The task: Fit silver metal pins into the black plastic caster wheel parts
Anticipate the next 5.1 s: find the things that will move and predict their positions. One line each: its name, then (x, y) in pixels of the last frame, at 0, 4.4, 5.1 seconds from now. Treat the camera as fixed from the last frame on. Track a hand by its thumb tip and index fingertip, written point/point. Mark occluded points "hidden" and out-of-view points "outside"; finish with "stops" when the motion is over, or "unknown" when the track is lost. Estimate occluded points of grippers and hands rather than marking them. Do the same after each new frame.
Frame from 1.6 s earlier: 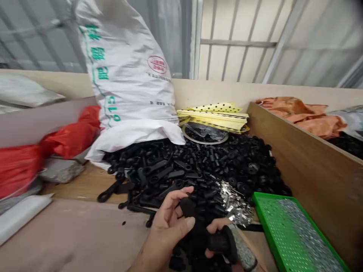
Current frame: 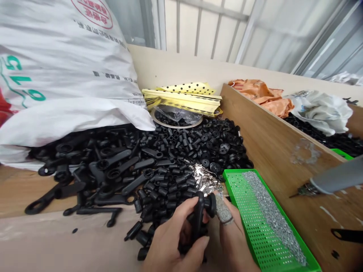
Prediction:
black plastic crank handle: (197, 219) (243, 232) (238, 245)
black plastic cylinder with round cap: (209, 205) (252, 222) (250, 234)
grey electric screwdriver: (336, 178) outside (341, 192)
left hand: (201, 237)/(201, 199) (261, 223)/(252, 222) (257, 237)/(250, 238)

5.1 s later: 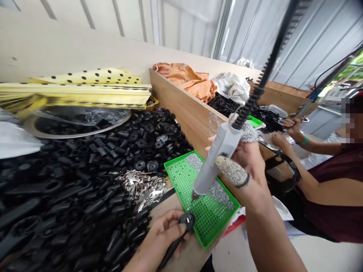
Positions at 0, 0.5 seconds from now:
black plastic crank handle: (176, 240) (178, 247)
grey electric screwdriver: (216, 159) (213, 171)
right hand: (217, 158)/(224, 124) (219, 174)/(202, 168)

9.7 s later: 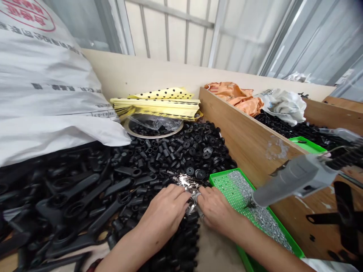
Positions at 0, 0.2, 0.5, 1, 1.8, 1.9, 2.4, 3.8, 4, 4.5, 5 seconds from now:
round black plastic wheel cap: hidden hidden hidden hidden hidden hidden hidden (193, 175) (189, 195) (185, 205) (196, 214)
left hand: (186, 201)/(192, 203) (186, 200)/(191, 200) (185, 194)/(191, 195) (184, 189)/(190, 191) (194, 186)/(197, 199) (194, 189)/(198, 201) (208, 181)/(212, 187) (195, 169)/(198, 170) (190, 186)/(194, 186) (194, 199)/(196, 198) (202, 222)/(209, 207)
right hand: (205, 206)/(200, 205) (202, 204)/(199, 204) (202, 205)/(198, 201) (206, 194)/(203, 194) (212, 195)/(210, 199) (213, 196)/(211, 200) (209, 186)/(208, 192) (202, 224)/(196, 214) (206, 227)/(199, 220) (211, 243)/(199, 232) (217, 235)/(208, 234)

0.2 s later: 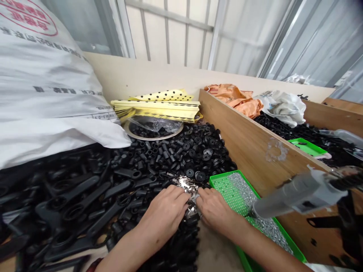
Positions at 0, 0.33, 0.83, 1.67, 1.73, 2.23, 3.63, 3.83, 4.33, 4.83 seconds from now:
round black plastic wheel cap: hidden hidden hidden hidden hidden hidden (193, 177) (189, 197) (184, 208) (196, 217)
left hand: (186, 202)/(191, 202) (185, 196)/(191, 197) (184, 191)/(190, 193) (194, 189)/(197, 202) (194, 191)/(198, 203) (208, 183)/(212, 189) (195, 171)/(198, 172) (189, 189)/(194, 189) (194, 202)/(196, 201) (202, 225)/(208, 210)
right hand: (202, 206)/(199, 206) (202, 207)/(198, 203) (206, 197)/(203, 197) (212, 197)/(210, 202) (213, 198)/(211, 203) (208, 188)/(208, 195) (202, 227)/(196, 217) (206, 230)/(199, 223) (211, 246)/(199, 235) (217, 239)/(207, 237)

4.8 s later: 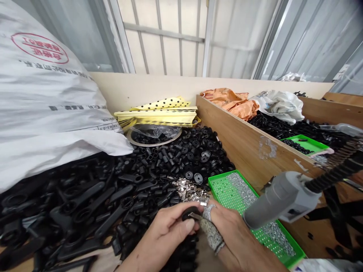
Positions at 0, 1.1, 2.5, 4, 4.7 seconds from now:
round black plastic wheel cap: (190, 214) (192, 222) (190, 234) outside outside
flat silver metal pin: (196, 215) hidden hidden outside outside
left hand: (195, 220)/(202, 207) (197, 231)/(202, 213) (194, 230)/(195, 227) outside outside
right hand: (210, 233)/(202, 233) (214, 248)/(201, 245) (216, 246)/(200, 227) outside outside

